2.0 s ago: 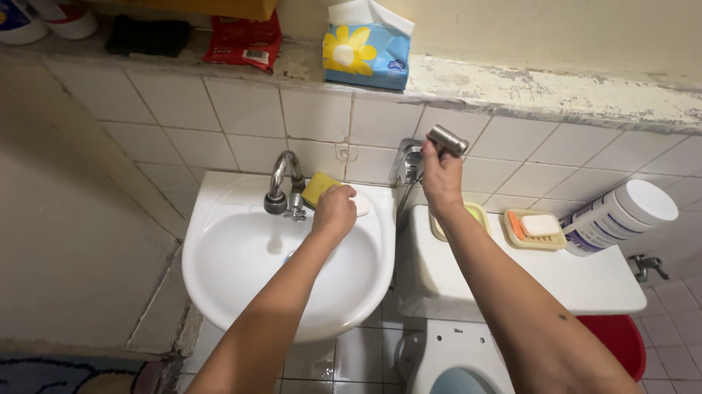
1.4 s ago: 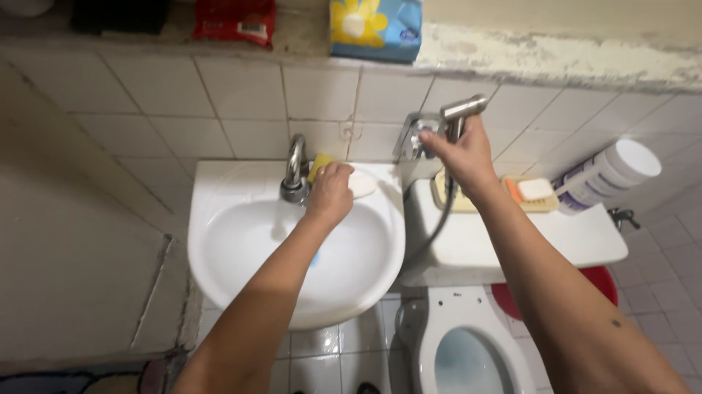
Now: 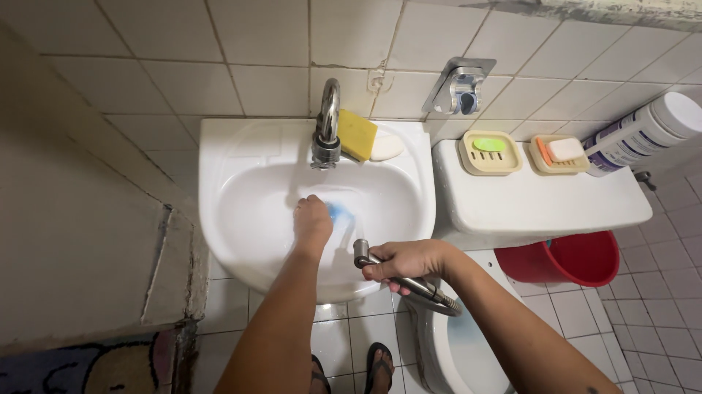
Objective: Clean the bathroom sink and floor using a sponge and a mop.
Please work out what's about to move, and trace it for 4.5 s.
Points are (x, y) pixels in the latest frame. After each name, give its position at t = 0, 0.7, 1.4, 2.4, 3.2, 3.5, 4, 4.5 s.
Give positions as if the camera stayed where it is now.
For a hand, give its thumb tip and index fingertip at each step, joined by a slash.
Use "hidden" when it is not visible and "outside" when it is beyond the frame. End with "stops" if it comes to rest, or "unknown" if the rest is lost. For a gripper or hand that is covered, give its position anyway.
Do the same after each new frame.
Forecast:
metal bidet sprayer: (393, 274) (399, 242) (395, 256) (408, 265) (453, 233) (440, 227) (433, 221) (417, 235)
yellow sponge: (355, 134) (355, 134) (355, 134) (355, 134) (355, 134) (370, 116) (389, 161) (348, 217)
left hand: (319, 215)/(313, 205) (358, 226)/(360, 204) (347, 255)/(337, 229) (358, 252)/(350, 245) (383, 185)/(383, 187) (363, 128)/(370, 98) (373, 172)/(376, 153) (375, 228)/(352, 203)
right hand: (362, 274)/(372, 278) (377, 235)/(382, 248) (368, 240)/(368, 260) (387, 247)/(383, 270) (438, 212)/(425, 231) (427, 201)/(413, 220) (424, 197)/(409, 215) (400, 216)/(392, 234)

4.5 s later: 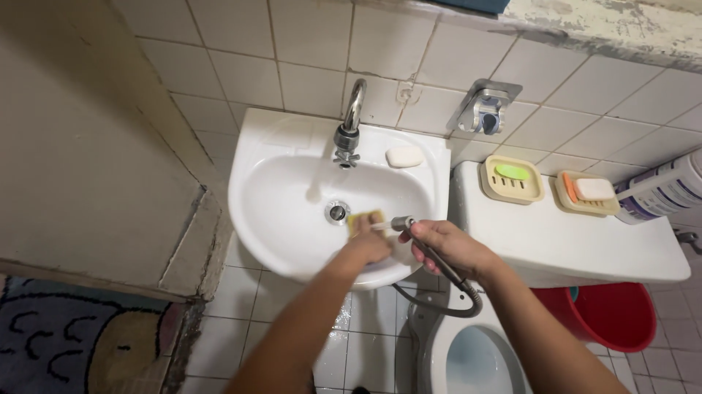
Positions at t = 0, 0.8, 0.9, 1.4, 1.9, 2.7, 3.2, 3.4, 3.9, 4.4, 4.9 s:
metal bidet sprayer: (428, 247) (423, 258) (429, 261) (374, 253) (345, 223) (328, 159) (319, 156) (322, 157) (285, 163) (286, 212) (340, 262)
yellow sponge: (365, 222) (356, 237) (378, 233) (325, 204) (268, 172) (268, 97) (266, 90) (242, 89) (213, 106) (226, 189) (262, 255)
left hand: (390, 240)/(372, 213) (381, 253)/(371, 227) (396, 251)/(386, 223) (316, 242)/(307, 245) (280, 196)/(283, 181) (296, 144)/(308, 109) (302, 138)/(310, 106) (293, 129)/(281, 97) (255, 136)/(239, 104) (267, 192)/(244, 182) (290, 240)/(256, 245)
right hand: (414, 226)/(404, 243) (407, 237)/(402, 260) (411, 238)/(405, 263) (355, 226)/(350, 251) (331, 198)/(323, 217) (323, 129)/(312, 150) (313, 124)/(304, 145) (316, 128)/(308, 148) (278, 130)/(269, 153) (266, 186)/(265, 211) (321, 243)/(322, 265)

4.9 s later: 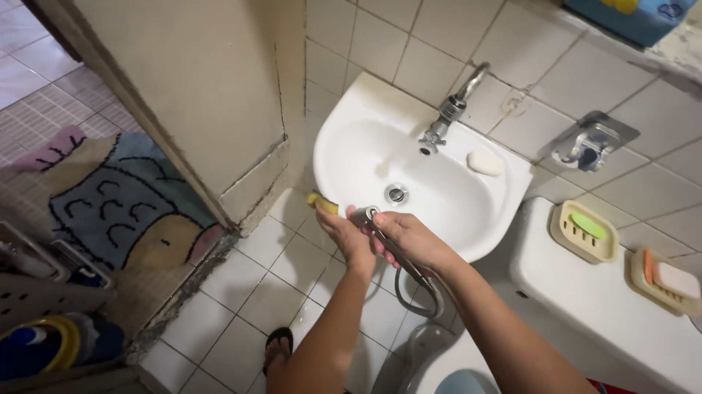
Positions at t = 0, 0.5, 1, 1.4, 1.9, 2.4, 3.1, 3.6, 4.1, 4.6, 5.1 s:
metal bidet sprayer: (386, 240) (459, 268) (508, 267) (521, 242) (512, 229) (518, 225) (517, 227) (509, 224) (467, 223) (504, 229) (521, 219)
yellow sponge: (322, 204) (388, 229) (459, 256) (497, 195) (464, 198) (436, 200) (436, 200) (436, 200) (436, 200) (461, 191) (523, 148)
white soap bar: (486, 163) (486, 163) (486, 163) (486, 163) (486, 163) (488, 169) hidden hidden hidden (402, 184) (402, 184)
left hand: (344, 207)/(313, 201) (430, 250)/(421, 251) (451, 257)/(441, 243) (489, 230)/(490, 196) (467, 235)/(452, 226) (478, 184)/(505, 173) (480, 173)/(491, 167) (463, 187)/(481, 181) (372, 194)/(376, 188) (435, 209)/(441, 207) (500, 205)/(518, 180)
right hand: (377, 215)/(368, 236) (451, 242)/(439, 261) (511, 240)/(493, 248) (530, 220)/(513, 223) (521, 210)/(502, 213) (530, 203)/(509, 205) (528, 206)/(508, 208) (519, 203)/(499, 205) (465, 200)/(451, 208) (509, 205)/(490, 213) (535, 197)/(510, 204)

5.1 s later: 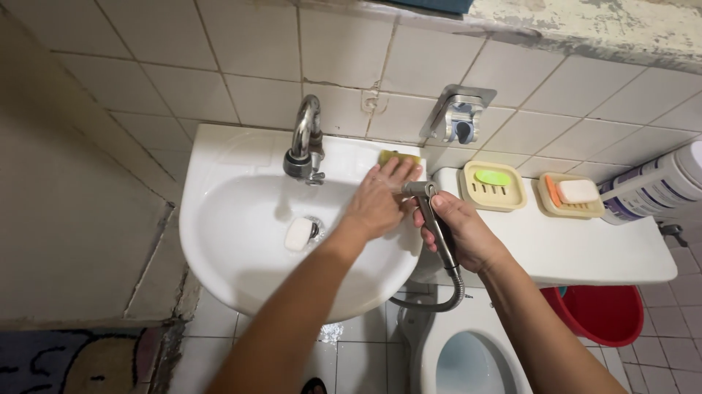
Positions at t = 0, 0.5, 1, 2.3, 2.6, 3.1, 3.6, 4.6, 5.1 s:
metal bidet sprayer: (432, 221) (432, 223) (438, 221) (436, 214) (439, 215) (443, 214) (458, 234) (404, 291) (384, 267)
yellow sponge: (399, 161) (357, 146) (346, 144) (372, 148) (414, 158) (396, 159) (363, 188) (355, 256) (316, 260)
left hand: (411, 201)/(418, 167) (387, 171)/(368, 137) (388, 164)/(363, 133) (400, 185)/(374, 140) (413, 197)/(429, 164) (409, 190)/(416, 161) (405, 178)/(354, 184) (373, 270)/(362, 268) (301, 231)/(298, 212)
right hand: (436, 194)/(417, 206) (432, 199)/(414, 208) (440, 195)/(425, 207) (442, 188)/(423, 197) (443, 188)/(425, 199) (449, 191)/(432, 200) (463, 209)/(443, 217) (388, 265)/(381, 281) (371, 241)/(365, 258)

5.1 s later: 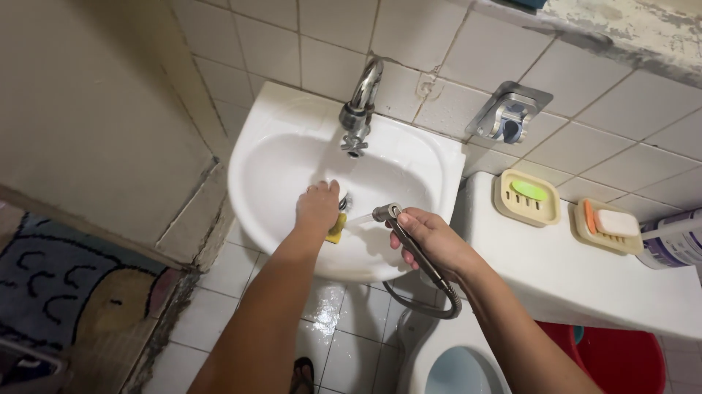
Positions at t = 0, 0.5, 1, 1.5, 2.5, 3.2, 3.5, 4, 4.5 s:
metal bidet sprayer: (409, 241) (415, 235) (452, 231) (457, 236) (416, 237) (399, 232) (398, 227) (381, 225) (360, 230)
yellow sponge: (335, 228) (335, 228) (335, 228) (335, 228) (328, 219) (318, 212) (308, 176) (306, 189) (305, 203)
left hand: (331, 205)/(332, 188) (339, 205)/(342, 197) (440, 168)/(441, 147) (435, 175)/(455, 149) (379, 193)/(370, 212) (310, 220)/(323, 202) (316, 204)/(314, 170) (374, 254)/(379, 231) (309, 221)/(313, 201)
right hand: (401, 214)/(392, 230) (409, 208)/(399, 224) (451, 205)/(435, 216) (455, 208)/(438, 220) (413, 211)/(398, 223) (392, 207)/(382, 221) (391, 201)/(383, 216) (377, 199)/(364, 212) (351, 203)/(343, 220)

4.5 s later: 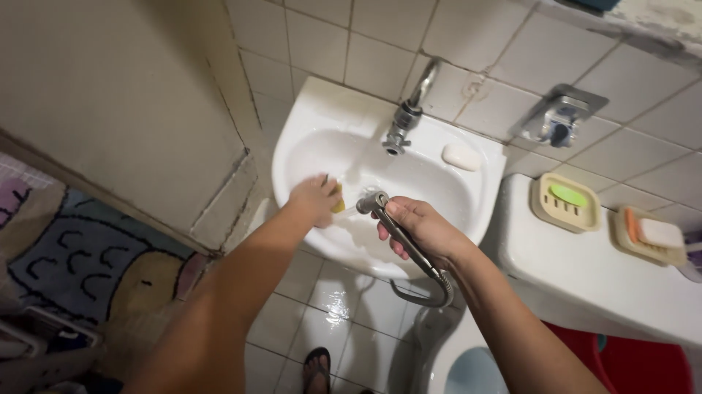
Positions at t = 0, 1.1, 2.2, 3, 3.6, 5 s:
metal bidet sprayer: (396, 229) (452, 299) (290, 218) (342, 132) (355, 134) (395, 277)
yellow sponge: (335, 198) (392, 249) (261, 161) (321, 77) (325, 80) hidden
left hand: (336, 216)/(340, 196) (390, 248)/(385, 247) (268, 164)/(271, 157) (347, 121)/(352, 80) (337, 107)/(346, 80) (326, 236)/(345, 217)
right hand: (389, 202)/(379, 219) (444, 278)/(429, 283) (283, 215)/(281, 215) (337, 109)/(333, 116) (354, 107)/(347, 114) (386, 270)/(383, 279)

